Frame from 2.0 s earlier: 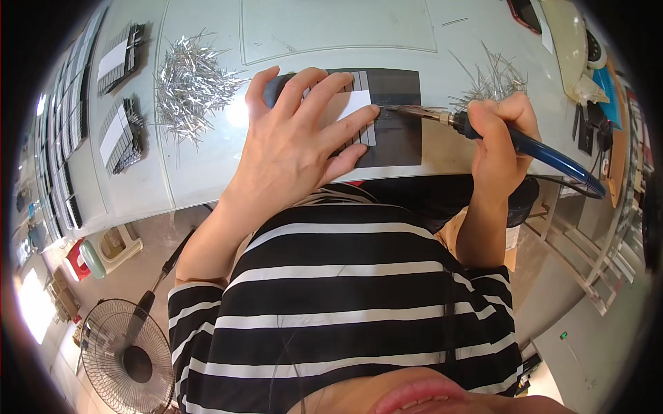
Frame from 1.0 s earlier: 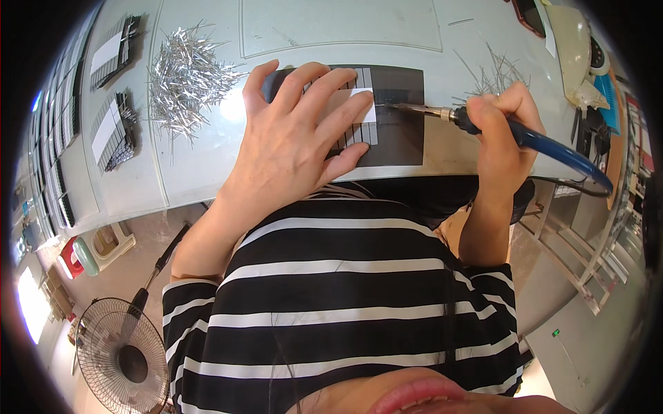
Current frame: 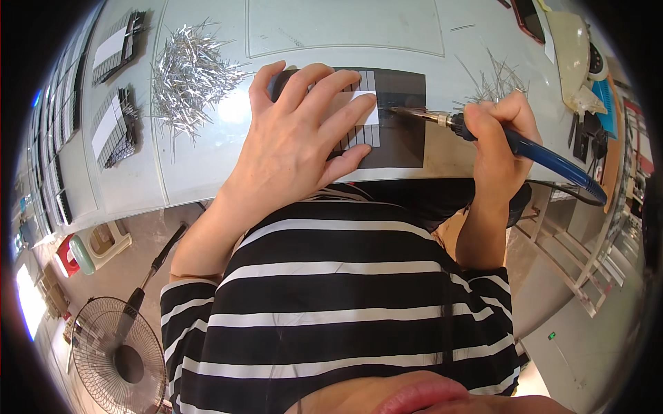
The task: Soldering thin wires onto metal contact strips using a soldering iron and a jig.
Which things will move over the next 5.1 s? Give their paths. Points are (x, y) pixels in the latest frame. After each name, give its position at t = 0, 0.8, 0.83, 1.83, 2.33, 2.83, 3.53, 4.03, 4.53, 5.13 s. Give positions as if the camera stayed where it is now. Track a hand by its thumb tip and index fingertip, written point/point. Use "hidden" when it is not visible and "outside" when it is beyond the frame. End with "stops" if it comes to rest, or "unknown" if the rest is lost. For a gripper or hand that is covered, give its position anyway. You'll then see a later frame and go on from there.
blue soldering iron: (483, 129) (501, 130) (499, 128) (438, 128) (429, 125) (420, 131) (405, 132) (403, 139) (416, 119) (404, 133)
right hand: (465, 104)/(487, 128) (505, 124)/(510, 117) (504, 120)/(507, 114) (439, 102)/(462, 125) (421, 96)/(445, 117) (405, 101)/(433, 120) (386, 105)/(417, 124) (379, 114)/(410, 133) (396, 94)/(428, 113) (384, 100)/(418, 124)

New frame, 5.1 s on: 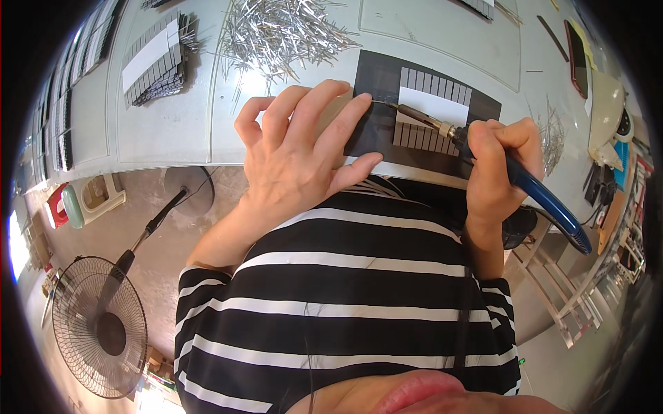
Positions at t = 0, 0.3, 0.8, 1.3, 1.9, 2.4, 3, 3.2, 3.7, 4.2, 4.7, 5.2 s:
blue soldering iron: (483, 151) (497, 146) (525, 150) (527, 159) (526, 176) (520, 174) (549, 166) (551, 167) (538, 153) (500, 134) (496, 136) (508, 144)
striped gray panel with white band: (433, 111) (433, 111) (427, 111) (417, 127) (452, 6) outside outside outside outside hidden hidden hidden
striped gray panel with white band: (151, 58) (151, 58) (151, 58) (151, 58) (151, 58) (151, 58) (152, 53) (152, 58) (312, 79) (425, 112) stops
thin silver wire: hidden hidden hidden hidden (500, 137) (500, 137) (500, 137) (500, 137) (500, 137) (479, 128) (472, 127) (473, 129)
left hand: (376, 156)/(361, 101) (372, 153)/(359, 101) (420, 153)/(446, 89) (390, 165)/(444, 106) (410, 33)/outside outside (163, 87)/(172, 5) (161, 88)/(164, 13) (250, 99)/(328, 26) (395, 149)/(427, 111) (397, 146)/(423, 112) (390, 148)/(423, 113)
right hand: (473, 117)/(494, 147) (489, 118)/(502, 142) (532, 143)/(535, 152) (540, 152)/(535, 163) (541, 174)/(533, 182) (531, 172)/(526, 180) (558, 205)/(561, 155) (555, 199)/(556, 155) (504, 127)/(526, 129) (471, 120)/(490, 114) (461, 123)/(482, 117) (467, 126)/(492, 125)

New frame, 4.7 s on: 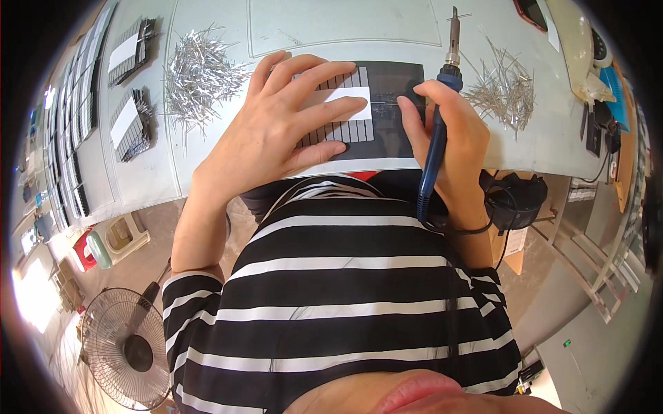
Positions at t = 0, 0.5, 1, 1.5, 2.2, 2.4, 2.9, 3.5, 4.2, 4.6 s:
blue soldering iron: (443, 103) (458, 108) (442, 106) (442, 107) (440, 107) (440, 106) (439, 106) (502, 125) (492, 133) (489, 129)
left hand: (337, 146)/(354, 105) (332, 150)/(354, 106) (332, 150)/(357, 109) (335, 149)/(360, 108) (337, 145)/(365, 110) (335, 144)/(369, 111) stops
right hand: (403, 103)/(417, 88) (408, 104)/(430, 93) (400, 106)/(417, 92) stops

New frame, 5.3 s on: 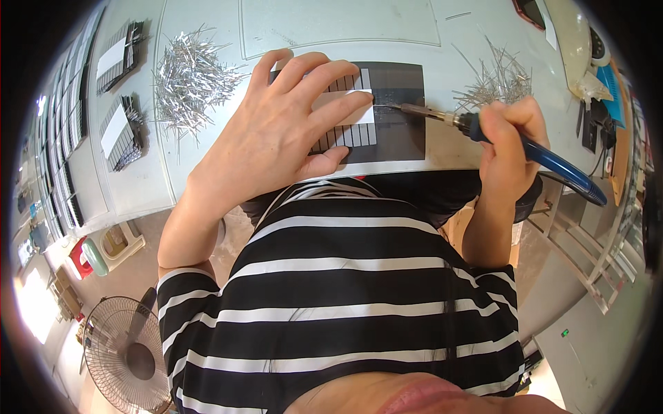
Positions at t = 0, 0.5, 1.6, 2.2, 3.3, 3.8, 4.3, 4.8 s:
left hand: (333, 144)/(364, 98) (336, 146)/(366, 100) (334, 144)/(365, 97) (336, 147)/(363, 99) (339, 149)/(359, 103) (349, 134)/(374, 112) (346, 131)/(375, 111) (352, 133)/(373, 112)
right hand: (477, 110)/(496, 133) (473, 111)/(493, 131) (479, 111)/(498, 134) (470, 94)/(495, 122) (471, 111)/(492, 132) (465, 109)/(487, 132) (468, 112)/(489, 133) (478, 112)/(497, 133)

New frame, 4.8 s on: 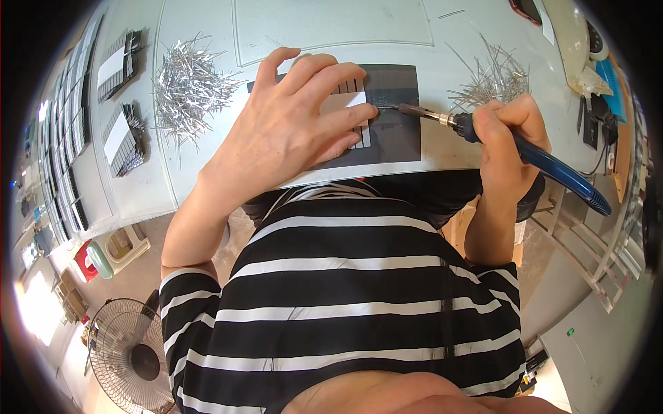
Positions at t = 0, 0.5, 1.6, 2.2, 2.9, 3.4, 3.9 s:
blue soldering iron: (493, 135) (515, 137) (449, 132) (446, 132) (446, 135) (436, 128) (418, 118)
thin silver wire: hidden hidden hidden (281, 136) (284, 124) (293, 115) (296, 115)
left hand: (348, 135)/(368, 113) (198, 143)/(202, 125) (298, 179)/(277, 127) (289, 194)/(269, 137) (299, 191)/(271, 129) (317, 186)/(289, 122) (318, 181)/(291, 120)
right hand: (472, 110)/(493, 131) (526, 122)/(527, 142) (459, 105)/(480, 133) (451, 104)/(475, 133) (447, 106)/(470, 131) (431, 99)/(463, 125) (407, 92)/(443, 118)

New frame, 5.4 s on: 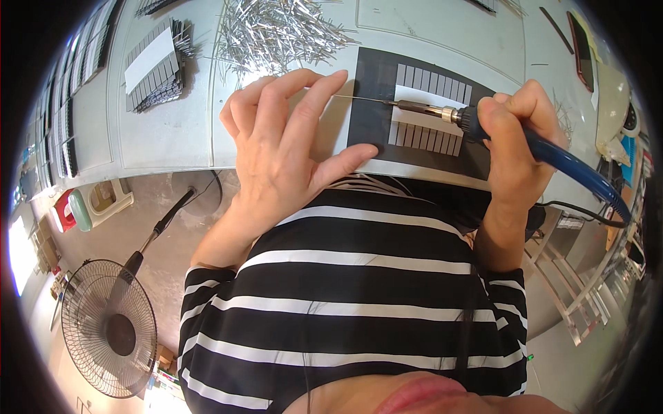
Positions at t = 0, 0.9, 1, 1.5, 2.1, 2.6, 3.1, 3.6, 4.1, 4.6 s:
blue soldering iron: (499, 128) (547, 141) (540, 142) (533, 147) (545, 165) (532, 168) (545, 160) (558, 158) (560, 166) (528, 88)
striped gray panel with white band: (430, 110) (430, 110) (429, 109) (424, 123) (435, 104) outside outside stops
striped gray panel with white band: (151, 63) (151, 63) (151, 63) (151, 63) (151, 63) (151, 63) (151, 63) (151, 63) (386, 89) (424, 103)
thin silver wire: (483, 127) (483, 127) (481, 124) (467, 135) hidden hidden hidden hidden hidden hidden
left hand: (369, 150)/(338, 78) (392, 151)/(402, 75) (410, 155)/(438, 78) (408, 164)/(447, 93) (393, 137)/(475, 73) outside (229, 32)/outside (152, 101)/(148, 28) (334, 134)/(391, 67) (399, 160)/(421, 103)
right hand: (480, 97)/(505, 130) (547, 136)/(556, 141) (544, 138)/(551, 142) (542, 139)/(542, 147) (555, 165)/(551, 171) (544, 167)/(540, 173) (551, 169)/(550, 165) (568, 170)/(569, 155) (542, 143)/(549, 131) (511, 81)/(521, 69)

